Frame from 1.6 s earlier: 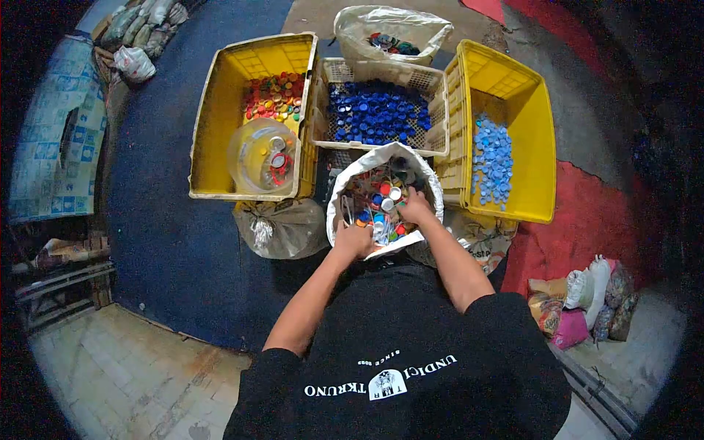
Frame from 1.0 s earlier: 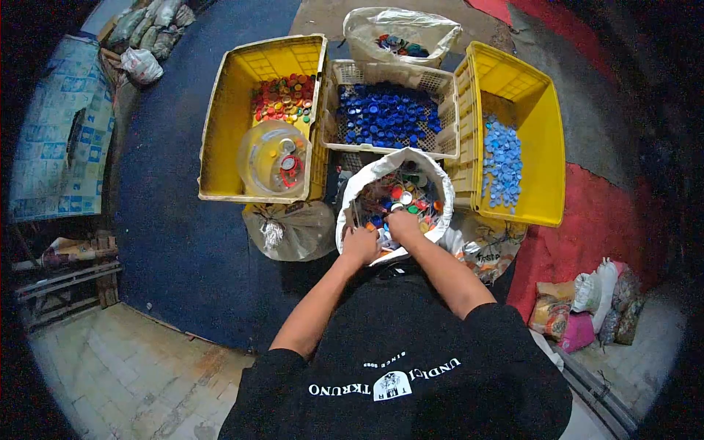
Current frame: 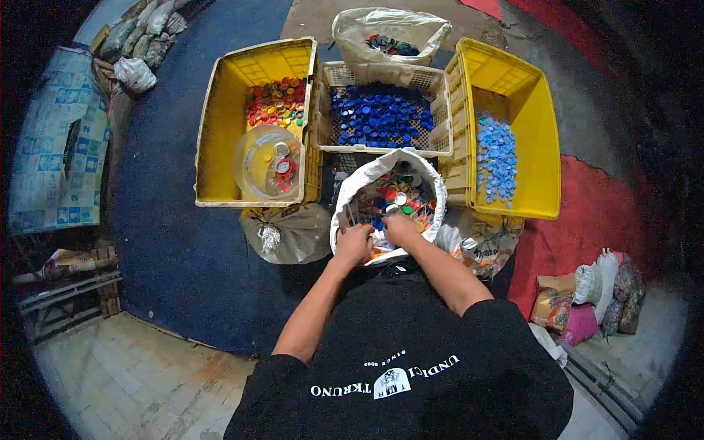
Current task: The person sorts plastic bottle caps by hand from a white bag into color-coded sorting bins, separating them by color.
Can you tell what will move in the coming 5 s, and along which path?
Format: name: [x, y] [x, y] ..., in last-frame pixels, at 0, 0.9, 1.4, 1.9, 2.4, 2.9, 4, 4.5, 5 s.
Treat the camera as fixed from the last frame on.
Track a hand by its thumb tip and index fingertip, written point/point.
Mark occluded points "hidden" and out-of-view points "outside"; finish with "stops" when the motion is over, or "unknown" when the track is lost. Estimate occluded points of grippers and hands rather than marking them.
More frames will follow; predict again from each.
large orange plastic lid: hidden [396, 231] [396, 231] [396, 231] [394, 234] [392, 236] [388, 230] [382, 210] [366, 194]
handful of light blue caps: hidden [451, 223] [451, 235] [465, 251] hidden hidden hidden hidden hidden
left hand: [371, 241]/[371, 231] [420, 189]/[416, 187] [423, 180]/[417, 182] [448, 234]/[443, 236] [493, 199]/[481, 184] [411, 261]/[407, 244] [390, 222]/[383, 213] [387, 235]/[377, 216] [377, 235]/[381, 224]
right hand: [389, 231]/[390, 228] [455, 210]/[456, 217] [458, 224]/[456, 226] [482, 237]/[465, 236] [544, 227]/[524, 215] [426, 210]/[423, 201] [409, 222]/[414, 220] [407, 212]/[407, 208] [391, 222]/[389, 218]

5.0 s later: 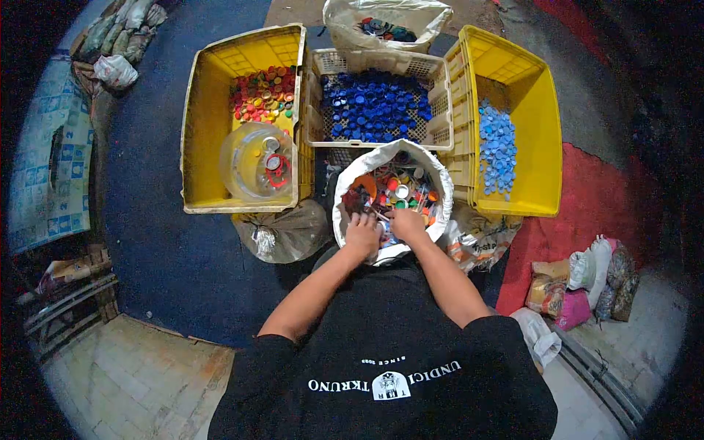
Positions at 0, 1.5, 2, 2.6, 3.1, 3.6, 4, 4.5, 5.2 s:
white woven bag of mixed caps: [393, 200] [393, 200] [390, 211] [388, 216] [382, 220] stops
handful of dark blue caps: hidden hidden hidden hidden hidden hidden hidden [374, 233] [361, 203]
left hand: [376, 237]/[380, 225] [359, 206]/[374, 211] [377, 264]/[376, 259] [355, 277]/[352, 274] [368, 277]/[366, 276] [392, 234]/[389, 234] [370, 237]/[371, 230] [363, 203]/[384, 218] [338, 180]/[352, 188]
right hand: [391, 223]/[388, 218] [374, 231]/[375, 201] [403, 269]/[403, 265] [405, 226]/[401, 224] [397, 239]/[391, 228] [409, 240]/[409, 234] [394, 239]/[403, 231] [388, 242]/[390, 224] [372, 193]/[363, 192]

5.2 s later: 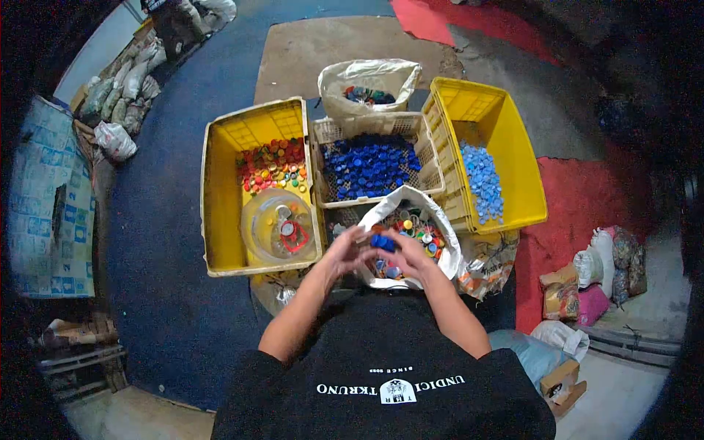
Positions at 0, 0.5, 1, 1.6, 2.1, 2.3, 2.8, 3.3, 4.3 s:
handful of light blue caps: hidden hidden hidden hidden hidden hidden hidden [475, 261] [444, 252]
left hand: [362, 225]/[374, 230] [355, 222]/[358, 217] [388, 299]/[376, 294] [396, 265]/[398, 258] [403, 251]/[403, 247] [402, 254]/[400, 246] [411, 256]/[409, 251] [399, 271]/[402, 258] [445, 256]/[437, 251]
right hand: [390, 232]/[382, 234] [426, 226]/[420, 226] [407, 270]/[410, 267] [406, 268]/[408, 268] [425, 256]/[425, 257] [415, 242]/[422, 244] [436, 242]/[436, 244] [475, 253]/[468, 252] [449, 249]/[441, 257]

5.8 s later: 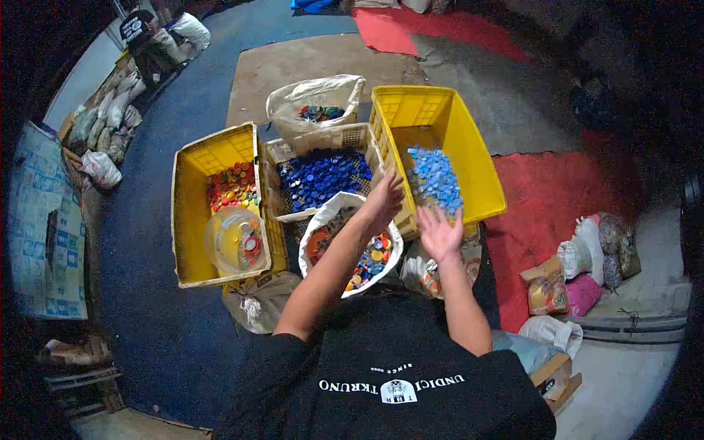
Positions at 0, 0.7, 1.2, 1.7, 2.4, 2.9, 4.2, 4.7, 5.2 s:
small bunch of light blue caps: hidden hidden hidden hidden hidden hidden [362, 248] [372, 246] [362, 225]
left hand: [392, 169]/[403, 180] [352, 302]/[350, 299] [351, 312]/[354, 297] [350, 304]/[355, 292] [348, 309]/[355, 296] [349, 304]/[351, 296] [348, 251]/[355, 249] [327, 250]/[339, 245] [336, 249]/[332, 244]
right hand: [463, 208]/[435, 202] [351, 253]/[347, 248] [368, 248]/[362, 246] [367, 260]/[368, 259] [363, 262]/[353, 244] [362, 253]/[359, 248] [354, 257]/[357, 247] [361, 245]/[363, 243] [357, 229]/[357, 221]

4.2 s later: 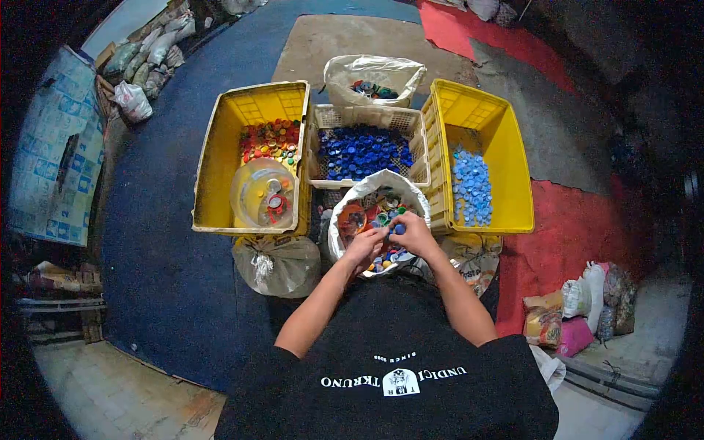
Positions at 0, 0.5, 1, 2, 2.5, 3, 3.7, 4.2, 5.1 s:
small bunch of light blue caps: [399, 229] [408, 230] [405, 206] hidden hidden hidden hidden hidden hidden
handful of dark blue caps: hidden hidden hidden hidden [356, 263] [352, 237] [316, 245] [329, 250] [370, 199]
left hand: [386, 229]/[391, 228] [363, 223]/[375, 221] [373, 223]/[368, 218] [372, 272]/[366, 268] [366, 266]/[364, 261] [348, 226]/[359, 230] [319, 229]/[323, 236] [329, 233]/[335, 239] [352, 179]/[369, 188]
right hand: [389, 236]/[394, 227] [399, 226]/[399, 225] [400, 209]/[400, 201] [385, 243]/[391, 229] [377, 227]/[384, 228] [360, 246]/[364, 240] [388, 223]/[392, 218] [390, 223]/[393, 218] [375, 211]/[384, 193]

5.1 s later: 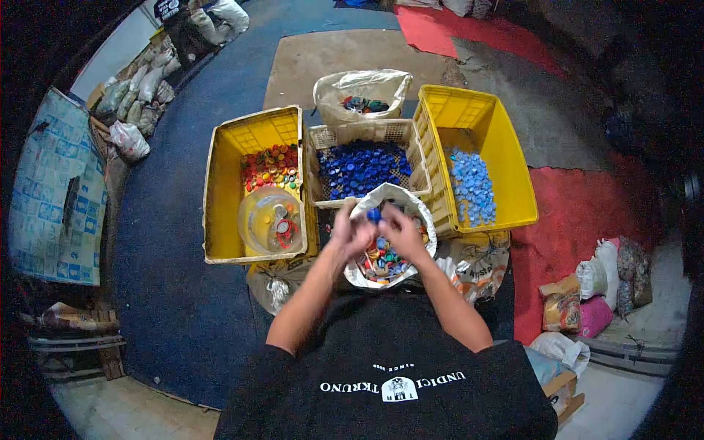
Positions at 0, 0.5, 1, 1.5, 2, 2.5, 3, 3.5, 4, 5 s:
large orange plastic lid: [360, 235] [360, 235] [362, 235] [369, 227] [384, 218] stops
few light blue caps: hidden hidden hidden hidden hidden hidden hidden hidden [385, 235] [378, 255]
thin white plastic stick: hidden hidden hidden hidden hidden hidden [409, 232] [409, 232] [390, 229] hidden
left hand: [354, 198]/[371, 205] [380, 268]/[378, 259] [365, 294]/[374, 293] [366, 296]/[373, 293] [365, 300]/[373, 294] [367, 296]/[375, 294] [371, 294]/[377, 294] [368, 297]/[373, 290] [370, 227]/[386, 229] [365, 238]/[381, 237]
right hand: [380, 226]/[387, 208] [397, 247]/[399, 232] [368, 273]/[360, 260] [395, 242]/[393, 241] [396, 255]/[396, 252] [398, 254]/[400, 250] [362, 254]/[354, 249] [370, 249]/[368, 242] [394, 233]/[393, 225] [387, 248]/[386, 234]

